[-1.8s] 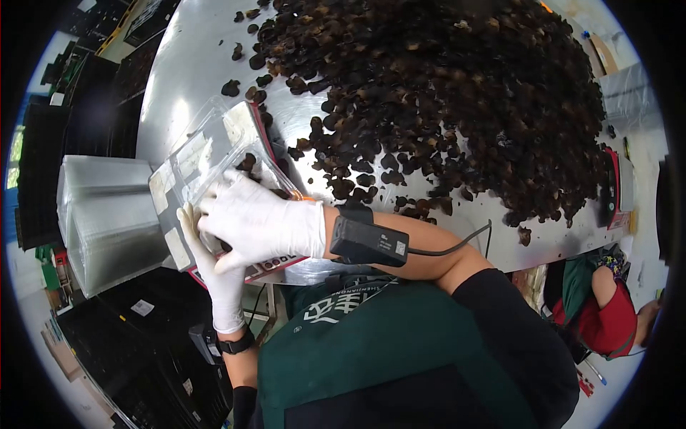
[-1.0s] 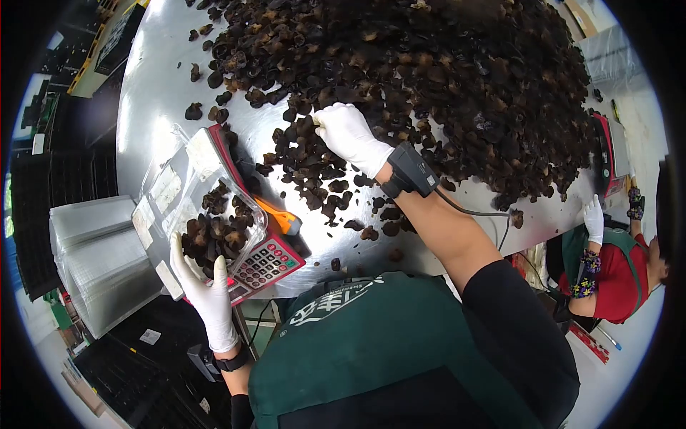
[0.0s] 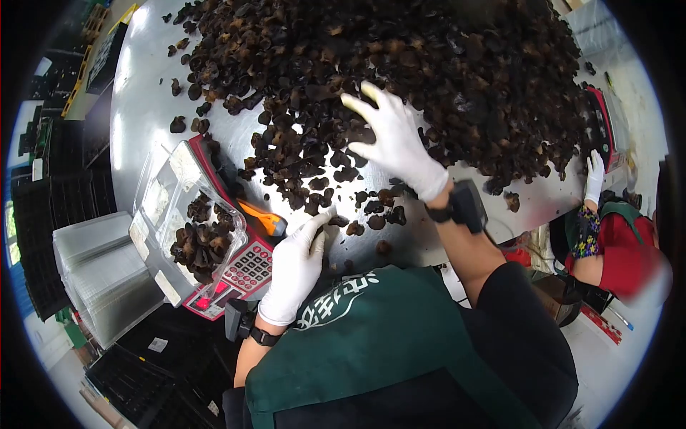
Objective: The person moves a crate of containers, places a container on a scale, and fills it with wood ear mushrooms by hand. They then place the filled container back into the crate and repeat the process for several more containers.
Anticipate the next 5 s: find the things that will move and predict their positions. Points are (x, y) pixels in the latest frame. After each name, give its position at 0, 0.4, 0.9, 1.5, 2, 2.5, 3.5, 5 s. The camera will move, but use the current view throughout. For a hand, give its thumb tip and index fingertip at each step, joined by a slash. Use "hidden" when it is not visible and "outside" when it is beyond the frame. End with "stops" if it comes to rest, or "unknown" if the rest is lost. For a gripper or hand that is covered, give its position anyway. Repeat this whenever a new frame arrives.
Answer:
handful of wood ear mushrooms: hidden (338, 107) (374, 134) (308, 199) (221, 226) (185, 243) (198, 233) (198, 233)
left hand: (323, 235)/(328, 212) (308, 248)/(310, 228) (208, 251)/(191, 226) (270, 225)/(271, 208) (192, 262)/(192, 249) (171, 268)/(171, 260) (182, 272)/(161, 260) (132, 250)/(122, 240)
right hand: (350, 146)/(341, 111) (334, 122)/(337, 115) (364, 103)/(349, 109) (283, 192)/(282, 196) (198, 242)/(201, 233) (168, 256)/(167, 246) (151, 193)/(152, 194) (138, 186)/(146, 207)

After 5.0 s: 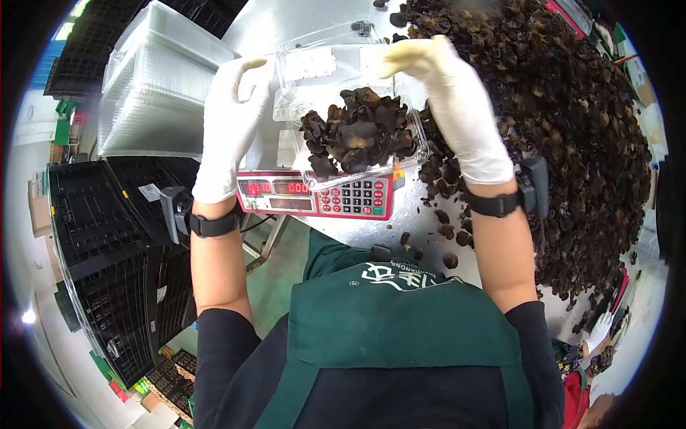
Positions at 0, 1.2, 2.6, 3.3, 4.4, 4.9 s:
clear plastic clamshell container: (348, 113) (348, 113) (340, 116) (348, 121) (93, 342) (78, 319)
left hand: (267, 78)/(261, 60) (266, 82)/(260, 53) (266, 112)/(267, 73) (313, 172)/(294, 125) (99, 362)/(97, 369) (84, 327)/(82, 320)
right hand: (435, 48)/(384, 62) (467, 173)/(469, 157) (386, 107)/(378, 93) (420, 135)/(412, 111) (333, 188)/(318, 159) (284, 194)/(283, 162)

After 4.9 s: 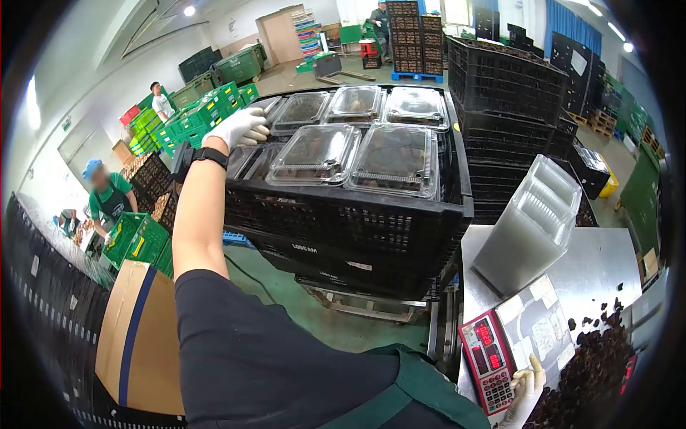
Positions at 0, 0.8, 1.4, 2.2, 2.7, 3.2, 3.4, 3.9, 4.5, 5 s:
clear plastic clamshell container: hidden hidden (592, 174) (552, 358) (556, 349) (556, 352) (556, 352) (557, 355) (557, 352) (551, 353)
handful of wood ear mushrooms: hidden hidden hidden hidden hidden (550, 427) (553, 426) (572, 389) (562, 367) (562, 367)
left hand: (261, 122)/(264, 116) (538, 224)/(537, 213) (573, 200)/(571, 189) (526, 377)/(540, 375) (527, 377)/(540, 375) (538, 368)/(548, 360) (540, 348)/(549, 340) (551, 363)/(566, 358) (553, 359)/(561, 340) (544, 359)/(567, 341)
right hand: (530, 370)/(533, 355) outside outside outside (543, 407)/(560, 399) (565, 416)/(564, 411) (568, 418)/(569, 409) (586, 380)/(580, 374) (559, 380)/(571, 369) (531, 393)/(549, 382)

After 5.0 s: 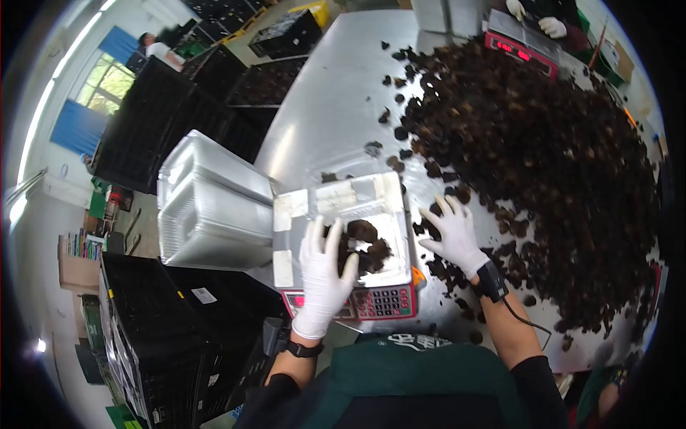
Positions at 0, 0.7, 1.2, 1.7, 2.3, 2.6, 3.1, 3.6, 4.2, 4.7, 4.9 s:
clear plastic clamshell container: (359, 231) (358, 225) (357, 224) (353, 212) (365, 222) (371, 218) (349, 217) (365, 221) (346, 228) (351, 227) (351, 233)
handful of wood ear mushrooms: hidden (452, 209) (469, 208) (346, 247) (374, 241) (374, 241) hidden hidden hidden hidden hidden
handful of wood ear mushrooms: hidden hidden hidden hidden hidden hidden (486, 186) (488, 217) (352, 240) stops
left hand: (351, 257)/(338, 221) (353, 257)/(340, 222) (357, 261)/(348, 229) (345, 266)/(324, 222) (367, 268)/(366, 232) (364, 266)/(367, 231) (369, 269)/(363, 233) (352, 264)/(350, 228) (332, 257)/(312, 220) (338, 263)/(317, 223) (301, 255)/(282, 215)
right hand: (426, 242)/(425, 212) (448, 214)/(452, 209) (462, 206)/(467, 208) (333, 233)/(342, 223) (465, 232)/(467, 221) (506, 221)/(514, 200) (483, 186)/(485, 181) (498, 195)/(478, 192) (357, 241)/(351, 222) (385, 211)/(368, 191) (418, 209)/(405, 192)

